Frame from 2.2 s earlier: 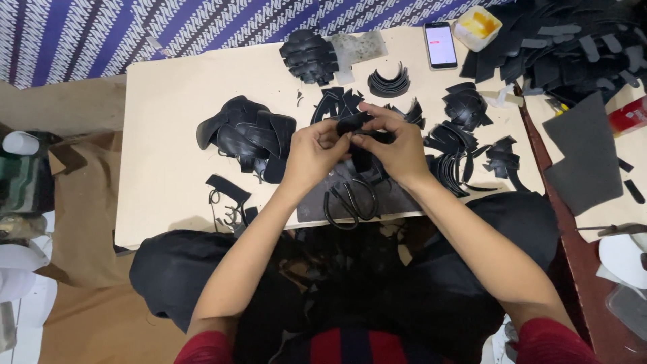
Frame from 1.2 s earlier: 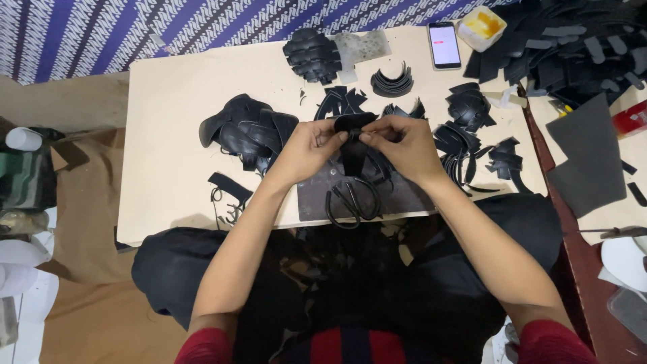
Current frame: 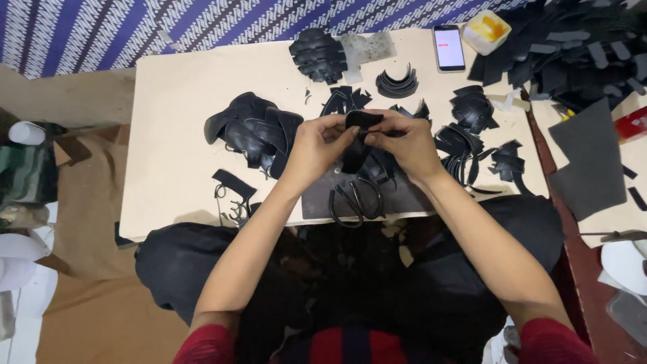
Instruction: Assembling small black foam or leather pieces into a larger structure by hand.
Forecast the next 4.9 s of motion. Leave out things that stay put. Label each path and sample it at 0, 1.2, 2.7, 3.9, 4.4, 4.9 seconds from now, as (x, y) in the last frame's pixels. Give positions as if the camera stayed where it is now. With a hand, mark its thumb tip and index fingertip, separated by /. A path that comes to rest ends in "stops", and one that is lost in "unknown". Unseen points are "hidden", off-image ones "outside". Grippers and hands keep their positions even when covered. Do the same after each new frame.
black T-shaped leather piece: (358, 136) (365, 138) (366, 130) (379, 130) (383, 128) (365, 129)
black leather strap: (390, 133) (390, 137) (398, 137) (397, 155) (398, 123) (375, 115)
left hand: (359, 132)/(359, 124) (360, 128)/(363, 121) (364, 132)/(362, 125) (366, 132)/(369, 125) (355, 126)/(361, 121) (359, 124)/(349, 113)
right hand: (357, 138)/(364, 130) (384, 120)/(387, 115) (389, 107)/(359, 104) (371, 138)/(363, 123) (383, 120)/(379, 118) (372, 123)/(371, 118)

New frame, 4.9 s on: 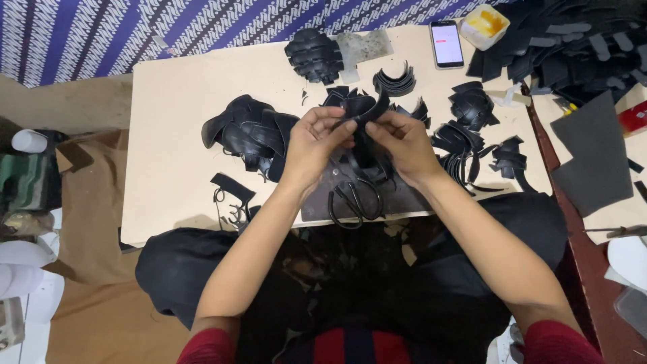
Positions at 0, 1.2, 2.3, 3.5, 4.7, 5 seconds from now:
black T-shaped leather piece: (360, 129) (357, 138) (348, 156) (359, 129) (354, 134) (354, 132)
black leather strap: (370, 114) (354, 131) (344, 150) (358, 122) stops
left hand: (353, 125)/(343, 114) (338, 142)/(330, 122) (348, 133)/(348, 135) (340, 118)/(329, 101) (348, 130)/(337, 123) (341, 125)/(330, 124)
right hand: (367, 123)/(366, 118) (368, 130)/(367, 122) (359, 144)/(369, 147) (374, 118)/(385, 121) (373, 123)/(385, 127) (382, 119)/(375, 117)

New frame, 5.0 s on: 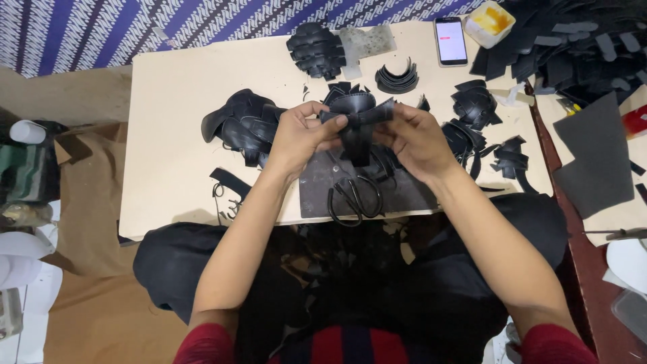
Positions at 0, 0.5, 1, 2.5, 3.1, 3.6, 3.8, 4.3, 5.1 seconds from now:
black T-shaped leather piece: (356, 127) (356, 129) (355, 130) (355, 139) (321, 124) (352, 125) (352, 126) (351, 121) (350, 115)
black leather strap: (358, 117) (357, 118) (354, 120) (353, 125) (315, 117) (348, 117) (350, 120) (346, 112) (345, 107)
black leather strap: hidden hidden hidden hidden (400, 149) (402, 154) (399, 149) (391, 139) (393, 129)
left hand: (343, 121)/(332, 119) (342, 123)/(336, 119) (351, 126)/(344, 113) (356, 130)/(354, 130) (317, 105)/(314, 115) (347, 141)/(350, 124) (345, 141)/(349, 125) (348, 132)/(350, 121) (355, 124)/(350, 117)
right hand: (385, 115)/(377, 113) (374, 126)/(377, 110) (371, 127)/(374, 112) (358, 132)/(363, 121) (406, 136)/(410, 129) (406, 146)/(409, 138) (407, 137)/(407, 124) (392, 127)/(394, 121) (363, 131)/(366, 116)

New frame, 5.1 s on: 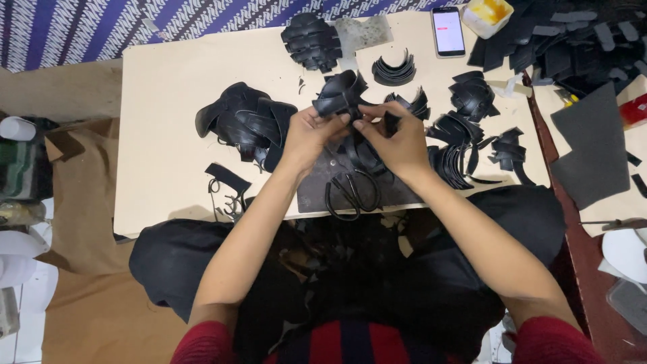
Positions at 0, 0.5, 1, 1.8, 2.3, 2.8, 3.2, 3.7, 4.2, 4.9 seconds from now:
black T-shaped leather piece: (347, 108) (352, 115) (348, 118) (344, 112) (350, 115) (351, 117) (356, 118) (353, 115) stops
black leather strap: (342, 100) (347, 108) (342, 109) (338, 100) (343, 109) (348, 112) (352, 113) (348, 110) stops
left hand: (352, 117)/(347, 110) (355, 124)/(344, 127) (349, 125)/(340, 121) (346, 120)/(344, 107) (352, 124)/(346, 119) (352, 126)/(349, 117) (352, 128)/(352, 123) (355, 126)/(349, 124) (355, 123)/(352, 121) (349, 130)/(346, 128)
right hand: (361, 125)/(363, 109) (357, 125)/(361, 121) (355, 132)/(357, 126) (370, 121)/(368, 117) (361, 117)/(362, 108) (361, 121)/(360, 118) (361, 126)/(367, 115) stops

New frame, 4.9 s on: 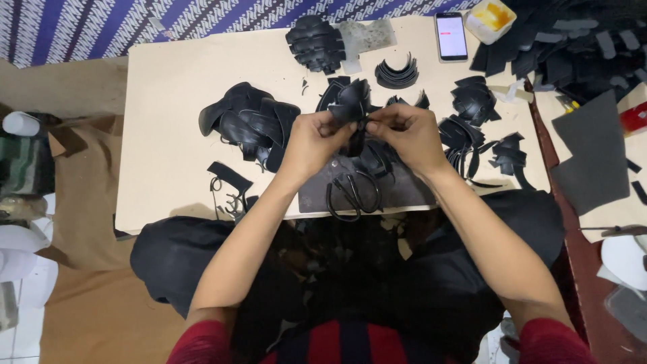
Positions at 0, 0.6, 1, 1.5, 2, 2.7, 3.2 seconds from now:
black T-shaped leather piece: (355, 118) (357, 121) (365, 111) (363, 112) (361, 115) (363, 114) (368, 113)
black leather strap: (349, 110) (352, 111) (359, 97) (360, 100) (357, 103) (361, 102) (365, 101)
left hand: (354, 130)/(351, 129) (354, 132)/(355, 126) (360, 121)/(360, 113) (357, 124)/(356, 112) (362, 122)/(356, 112) (358, 119)/(358, 110) (360, 126)/(361, 118)
right hand: (363, 126)/(367, 115) (365, 127)/(364, 124) (372, 118)/(371, 115) (367, 122)/(370, 118) (370, 121)/(376, 115) (362, 126)/(371, 120) (376, 131)/(374, 126)

